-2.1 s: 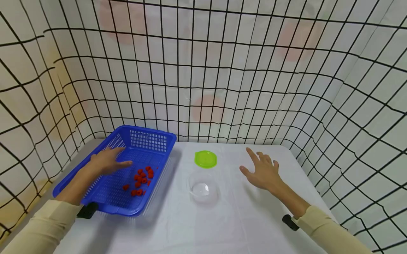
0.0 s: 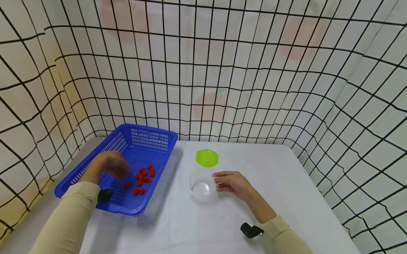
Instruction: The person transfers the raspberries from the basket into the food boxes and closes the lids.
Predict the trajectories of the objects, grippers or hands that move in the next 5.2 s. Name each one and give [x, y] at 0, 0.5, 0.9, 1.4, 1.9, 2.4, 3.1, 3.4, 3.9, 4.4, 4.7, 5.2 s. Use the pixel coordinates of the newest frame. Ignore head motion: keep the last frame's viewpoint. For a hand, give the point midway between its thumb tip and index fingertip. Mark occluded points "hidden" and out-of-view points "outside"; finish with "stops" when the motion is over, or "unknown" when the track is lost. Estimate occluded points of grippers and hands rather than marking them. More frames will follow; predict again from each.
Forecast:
red raspberry: [127, 186] [127, 186] [127, 186] [130, 187] [132, 186] [132, 180] [141, 167] [150, 162] [183, 162] [200, 170] [200, 178] [199, 181]
left hand: [131, 169] [131, 176] [133, 178] [133, 182] [136, 181] [135, 176] [145, 163] [154, 159] [187, 158] [203, 167] [203, 174] [203, 177]

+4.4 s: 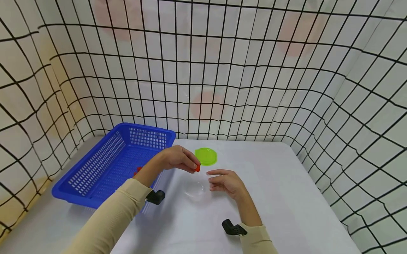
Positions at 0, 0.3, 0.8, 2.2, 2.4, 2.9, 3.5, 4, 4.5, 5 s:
red raspberry: [198, 169] [198, 176] [198, 180] [192, 183] stops
left hand: [201, 165] [201, 172] [202, 176] [162, 145] [154, 149] [141, 163] [138, 165] [142, 166] stops

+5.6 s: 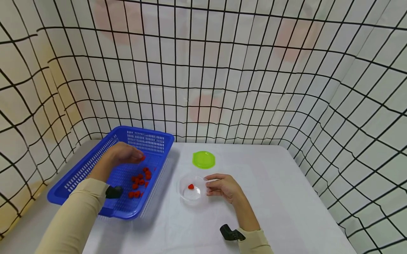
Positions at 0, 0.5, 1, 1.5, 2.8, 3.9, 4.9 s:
red raspberry: [142, 157] [162, 152] [182, 164] [190, 178] [184, 193] stops
left hand: [146, 155] [166, 150] [185, 160] [194, 174] [191, 175] [144, 157] [134, 173]

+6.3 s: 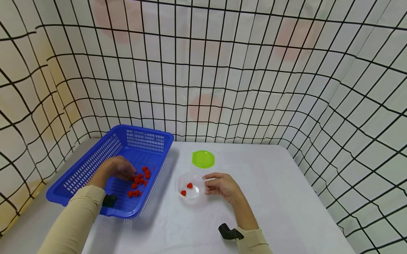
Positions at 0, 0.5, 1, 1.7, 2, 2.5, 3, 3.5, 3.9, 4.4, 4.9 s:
red raspberry: [134, 178] [134, 176] [136, 169] [157, 156] [175, 161] [191, 176] [190, 183] [189, 192] stops
left hand: [137, 174] [138, 174] [141, 165] [163, 153] [180, 158] [195, 172] [195, 179] [195, 176] [184, 159] [158, 152] [144, 162]

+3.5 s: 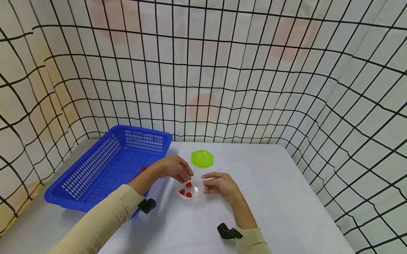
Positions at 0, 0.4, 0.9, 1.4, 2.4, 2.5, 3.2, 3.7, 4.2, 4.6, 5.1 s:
red raspberry: [139, 176] [139, 176] [139, 176] [139, 176] [139, 176] [138, 176] [140, 170] [152, 155] [173, 158] [187, 172] [190, 180]
left hand: [193, 176] [183, 159] [156, 153] [142, 162] [142, 173] [142, 173] [143, 167] [157, 152] [177, 156] [191, 168] [194, 176]

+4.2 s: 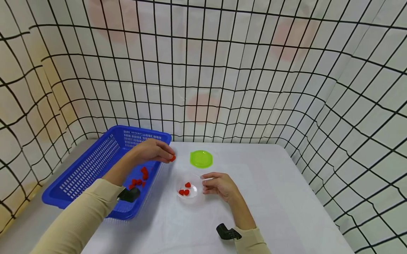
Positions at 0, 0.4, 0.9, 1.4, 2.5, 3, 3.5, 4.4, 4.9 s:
red raspberry: [172, 158] [186, 172] [189, 181] [194, 193] stops
left hand: [176, 156] [190, 168] [193, 177] [193, 176] [153, 154] [143, 163] [137, 168] [138, 178] [138, 178]

